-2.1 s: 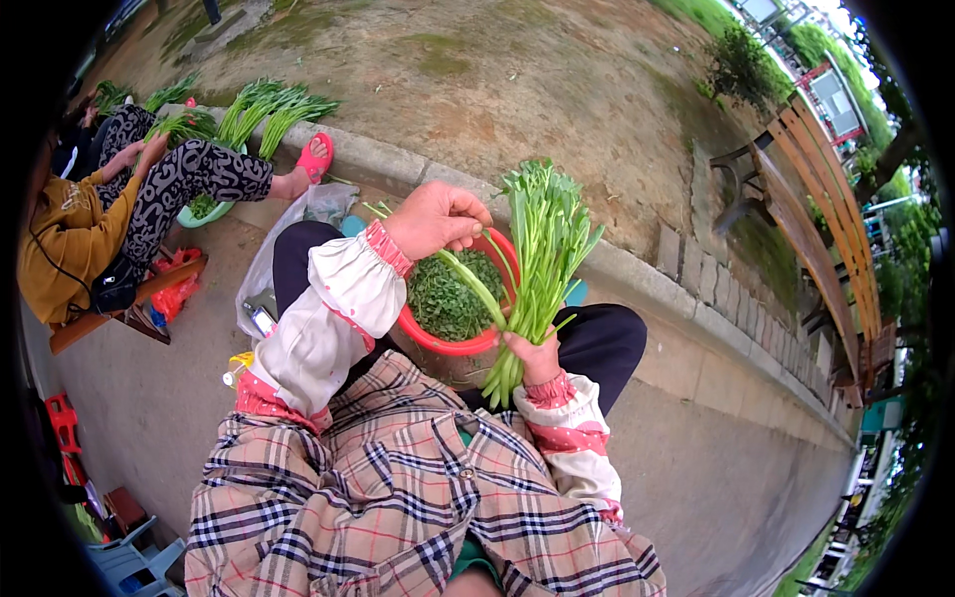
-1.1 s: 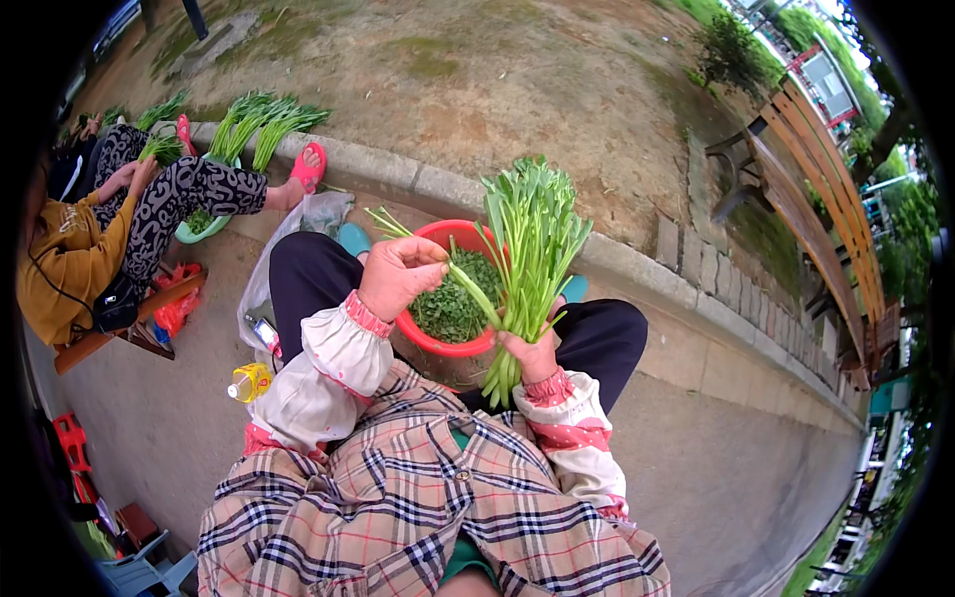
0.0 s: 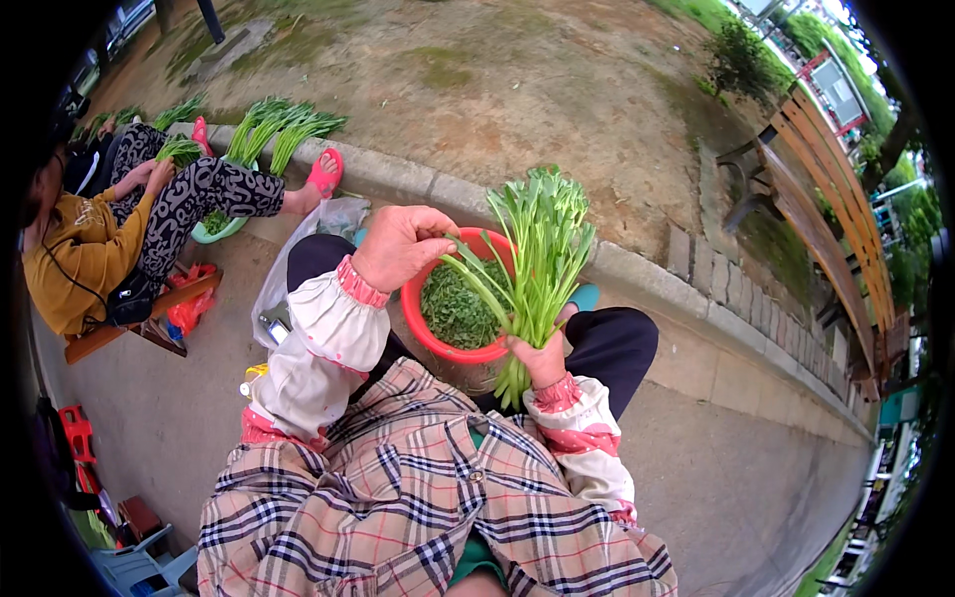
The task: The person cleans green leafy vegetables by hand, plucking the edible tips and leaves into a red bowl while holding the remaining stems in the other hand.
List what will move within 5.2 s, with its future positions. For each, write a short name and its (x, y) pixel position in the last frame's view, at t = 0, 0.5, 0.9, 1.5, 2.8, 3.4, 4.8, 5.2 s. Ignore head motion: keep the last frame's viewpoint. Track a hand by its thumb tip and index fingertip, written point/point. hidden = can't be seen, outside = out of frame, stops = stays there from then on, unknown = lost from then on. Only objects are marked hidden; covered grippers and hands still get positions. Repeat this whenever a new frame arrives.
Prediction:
bunch of leafy green stems: (536, 287) (535, 287) (544, 286) (529, 288) (525, 296) (508, 298) (493, 303) (486, 309)
left hand: (450, 245)/(457, 237) (439, 237)/(446, 231) (448, 305)/(455, 292) (458, 203)/(470, 194) (435, 212)/(436, 208) (447, 196)/(457, 187) (488, 176)/(490, 171) (495, 208)/(520, 195)
right hand: (510, 339)/(513, 317) (509, 341)/(509, 320) (513, 347)/(513, 323) (509, 356)/(506, 334) (507, 354)/(506, 337) (504, 359)/(501, 340) (497, 353)/(497, 328) (489, 357)/(492, 334)

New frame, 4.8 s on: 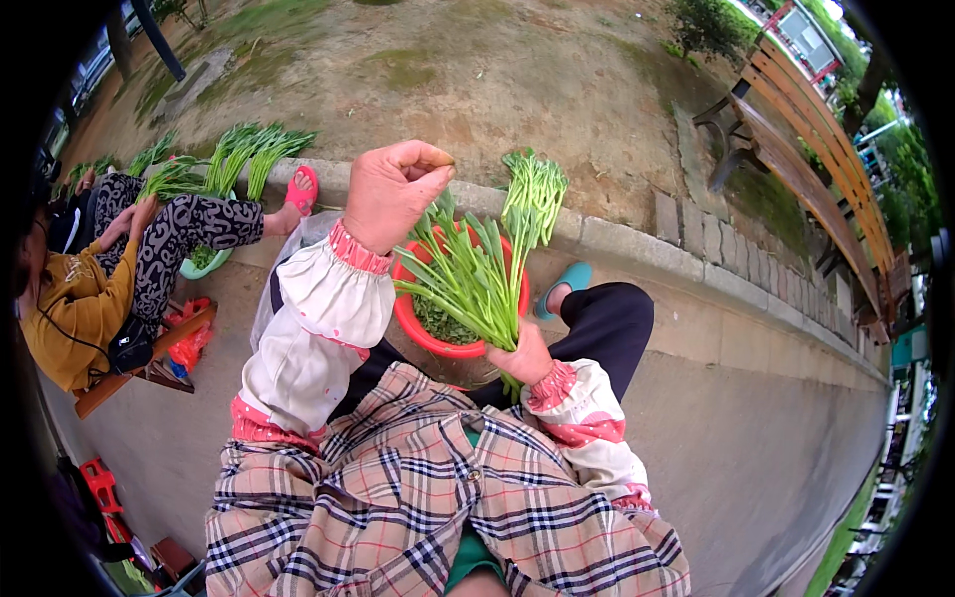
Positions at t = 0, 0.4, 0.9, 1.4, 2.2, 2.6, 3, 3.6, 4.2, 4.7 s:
bunch of leafy green stems: (477, 296) (472, 302) (463, 301) (461, 299) (443, 313) (443, 315) (440, 316) (444, 313) (446, 314) (435, 316)
left hand: (447, 169)/(449, 163) (463, 200)/(487, 183) (462, 220)/(472, 217) (447, 202)/(449, 200) (467, 217)/(473, 216) (449, 231)/(476, 223) (436, 233)/(461, 225) (429, 192)/(434, 178) (432, 229)/(442, 218) (416, 251)/(440, 239)
right hand: (489, 345)/(486, 320) (482, 349)/(482, 326) (478, 353)/(477, 328) (475, 354)/(477, 332) (471, 368)/(472, 341) stops

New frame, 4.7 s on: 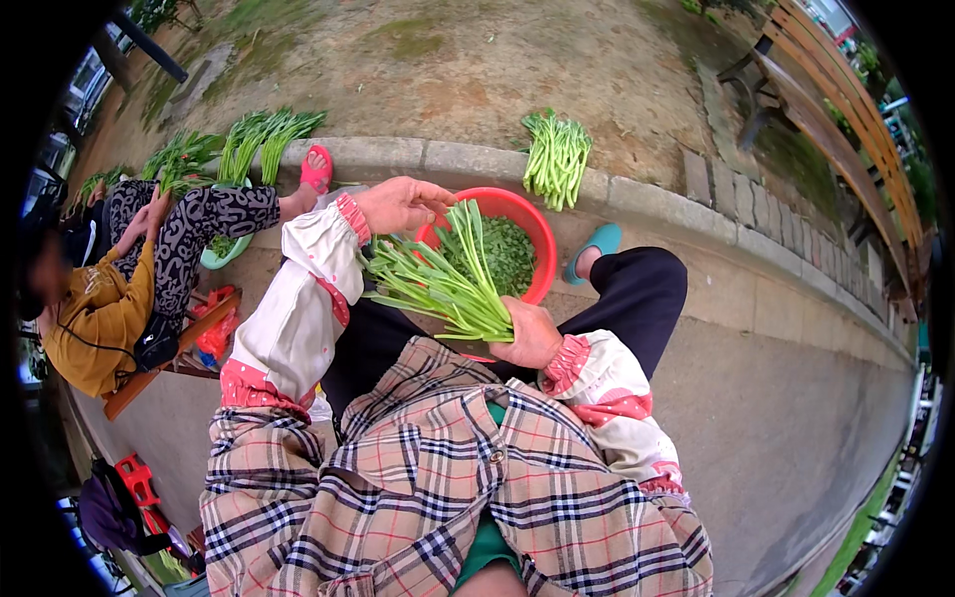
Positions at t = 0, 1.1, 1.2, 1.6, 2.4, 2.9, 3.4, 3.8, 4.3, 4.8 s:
bunch of leafy green stems: (455, 287) (458, 288) (460, 287) (475, 281) (513, 259) (516, 265) (511, 265) (522, 255) (578, 250) (556, 245)
left hand: (431, 221)/(456, 207) (428, 234)/(441, 226) (428, 231)/(441, 224) (421, 177)/(426, 170) (459, 276)/(462, 268) (500, 236)/(495, 236) (464, 257)/(467, 252) (453, 231)/(455, 225) (462, 275)/(467, 262) (533, 235)/(546, 236)
right hand: (493, 341)/(493, 312) (494, 339)/(493, 311) (495, 336)/(493, 309) (501, 331)/(497, 304) (518, 307)/(520, 285) (513, 309)/(515, 284) (513, 309)/(516, 284) (521, 305)/(523, 282) (552, 291)/(553, 271) (537, 305)/(535, 281)

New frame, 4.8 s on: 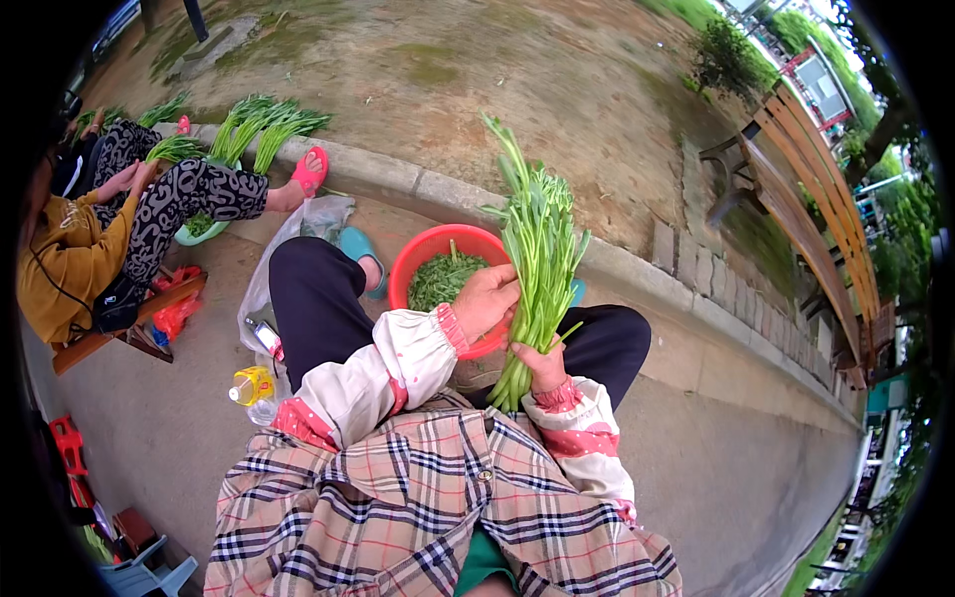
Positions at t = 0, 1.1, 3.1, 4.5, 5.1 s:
bunch of leafy green stems: (540, 291) (564, 305) hidden (555, 318) (556, 320)
left hand: (525, 280)/(535, 282) (495, 254)/(501, 255) (457, 234)/(465, 216) (388, 207)/(393, 201) (369, 223)/(367, 213)
right hand: (516, 344)/(515, 321) (531, 361)/(520, 337) unknown

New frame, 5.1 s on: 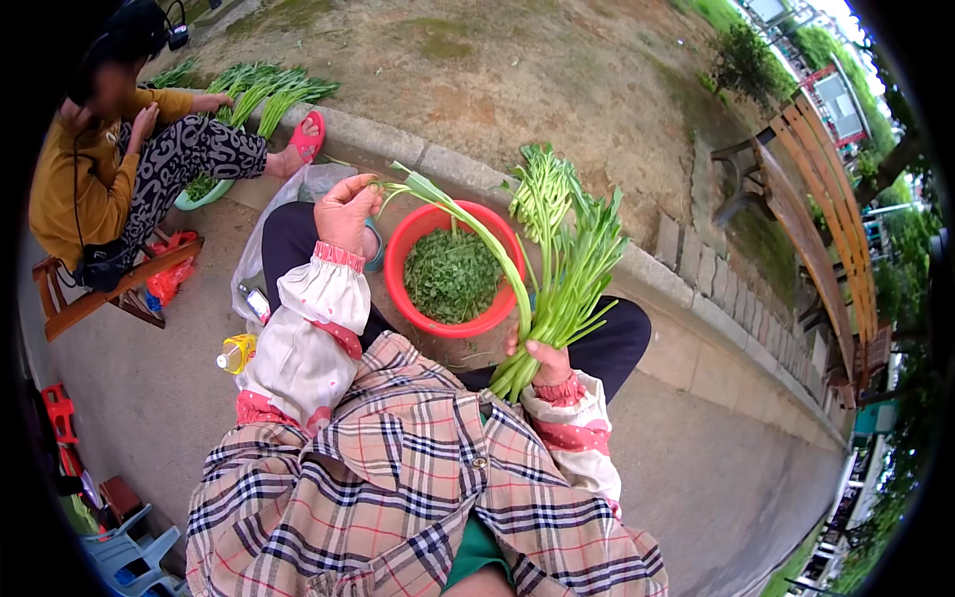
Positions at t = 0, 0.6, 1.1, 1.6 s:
left hand: (376, 186)/(375, 177) (453, 240)/(453, 230) (503, 199)/(508, 191) (483, 167)/(485, 160)

